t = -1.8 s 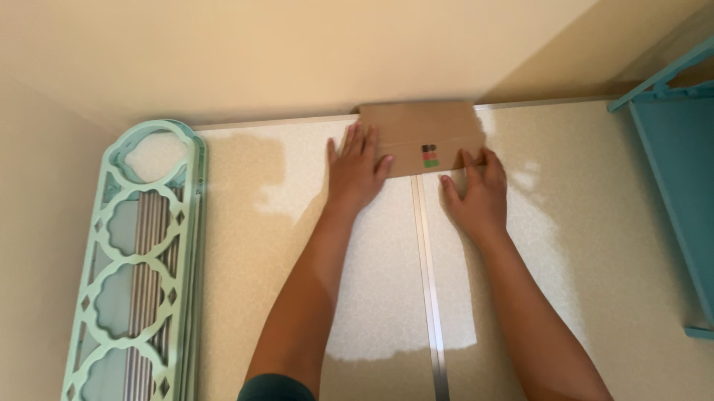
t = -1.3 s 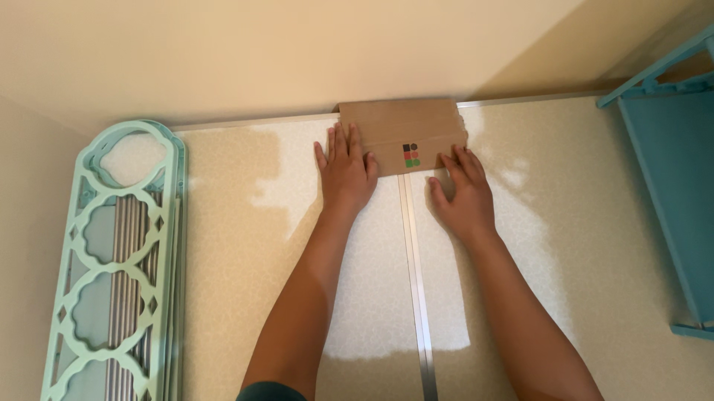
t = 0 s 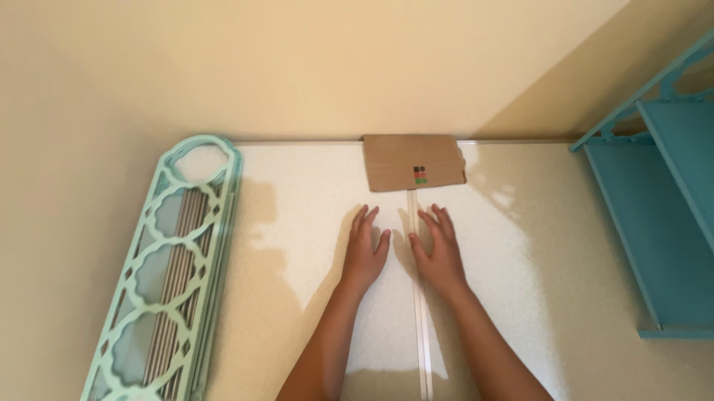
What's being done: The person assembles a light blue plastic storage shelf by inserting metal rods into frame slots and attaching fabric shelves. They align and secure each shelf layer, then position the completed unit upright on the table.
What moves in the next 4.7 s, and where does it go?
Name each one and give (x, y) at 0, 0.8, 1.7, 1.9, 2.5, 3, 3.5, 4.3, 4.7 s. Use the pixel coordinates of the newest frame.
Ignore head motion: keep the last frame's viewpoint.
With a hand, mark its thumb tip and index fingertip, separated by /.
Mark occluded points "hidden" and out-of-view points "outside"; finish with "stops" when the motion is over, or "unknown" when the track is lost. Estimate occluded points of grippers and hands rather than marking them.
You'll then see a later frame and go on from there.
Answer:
mint green plastic side frame: (163, 278) (163, 278) (208, 302) (218, 302) (287, 259) (334, 242) (363, 232) (390, 229) (391, 224)
mint green plastic side frame: (171, 283) (171, 283) (210, 308) (219, 308) (286, 266) (333, 248) (360, 236) (371, 232) (375, 226)
bundle of metal rods: (176, 284) (176, 284) (209, 282) (219, 284) (277, 244) (321, 226) (350, 215) (372, 220) (374, 214)
stack of light blue fabric shelves: (156, 284) (156, 284) (194, 288) (205, 288) (269, 254) (316, 236) (347, 225) (376, 231) (378, 225)
left hand: (388, 233)/(377, 209) (279, 298)/(270, 282) (182, 331)/(159, 336) (195, 328)/(175, 334) (274, 304)/(277, 292) (347, 301)/(340, 280) (374, 305)/(368, 279) (310, 274)/(285, 256) (312, 267)/(285, 251)
right hand: (412, 237)/(421, 213) (313, 295)/(313, 268) (245, 331)/(257, 304) (249, 333)/(260, 299) (341, 260)/(340, 233) (413, 310)/(423, 267) (445, 303)/(434, 284) (503, 281)/(500, 262) (500, 275)/(497, 256)

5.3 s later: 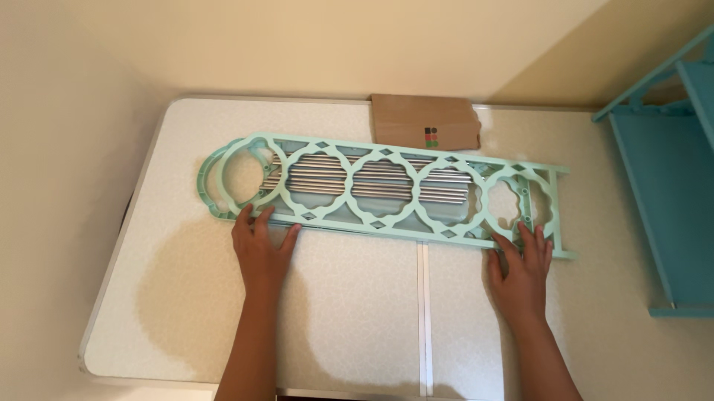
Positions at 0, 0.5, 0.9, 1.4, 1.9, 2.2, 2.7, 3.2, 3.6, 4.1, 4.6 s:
mint green plastic side frame: (385, 190) (386, 192) (385, 192) (385, 189) (387, 193) (387, 192) (386, 193) (388, 196) (392, 203) (412, 259) (409, 279)
left hand: (297, 227)/(270, 208) (303, 228)/(279, 209) (302, 227)/(278, 210) (296, 229)/(286, 210) (295, 236)/(285, 219) (292, 241)/(286, 230) (291, 245)/(286, 235) (290, 244)/(286, 236) (286, 249)/(277, 235) (220, 274)/(220, 267) (243, 274)/(235, 270)
right hand: (491, 255)/(494, 237) (487, 253)/(491, 238) (483, 252)/(492, 234) (485, 251)/(493, 234) (490, 251)/(503, 235) (492, 254)/(501, 244) (501, 246)/(534, 221) (457, 170)/(461, 144) (469, 193)/(468, 178) (486, 296)/(491, 281) (476, 338)/(478, 327)

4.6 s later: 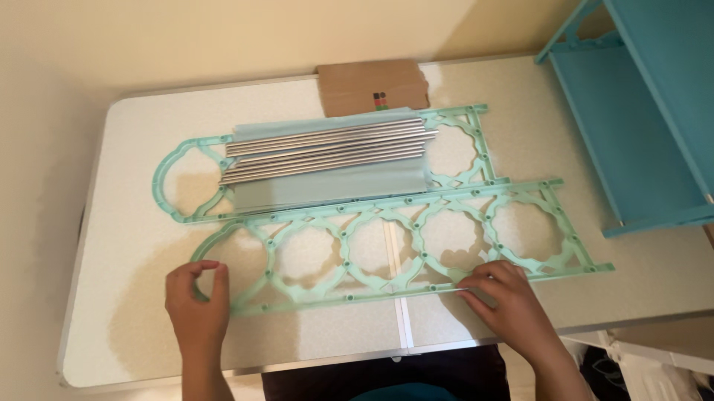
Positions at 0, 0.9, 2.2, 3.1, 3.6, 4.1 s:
bundle of metal rods: (328, 151) (328, 151) (321, 156) (327, 161) (336, 166) (342, 177)
left hand: (221, 270)/(212, 268) (313, 239)/(293, 216) (318, 240)/(298, 220) (316, 240)/(297, 218) (317, 241)/(297, 219) (321, 221)/(305, 204)
right hand: (463, 297)/(463, 286) (405, 223)/(404, 205) (355, 177)/(349, 148) (367, 177)/(362, 160) (372, 181)/(368, 166) (383, 198)/(382, 183)

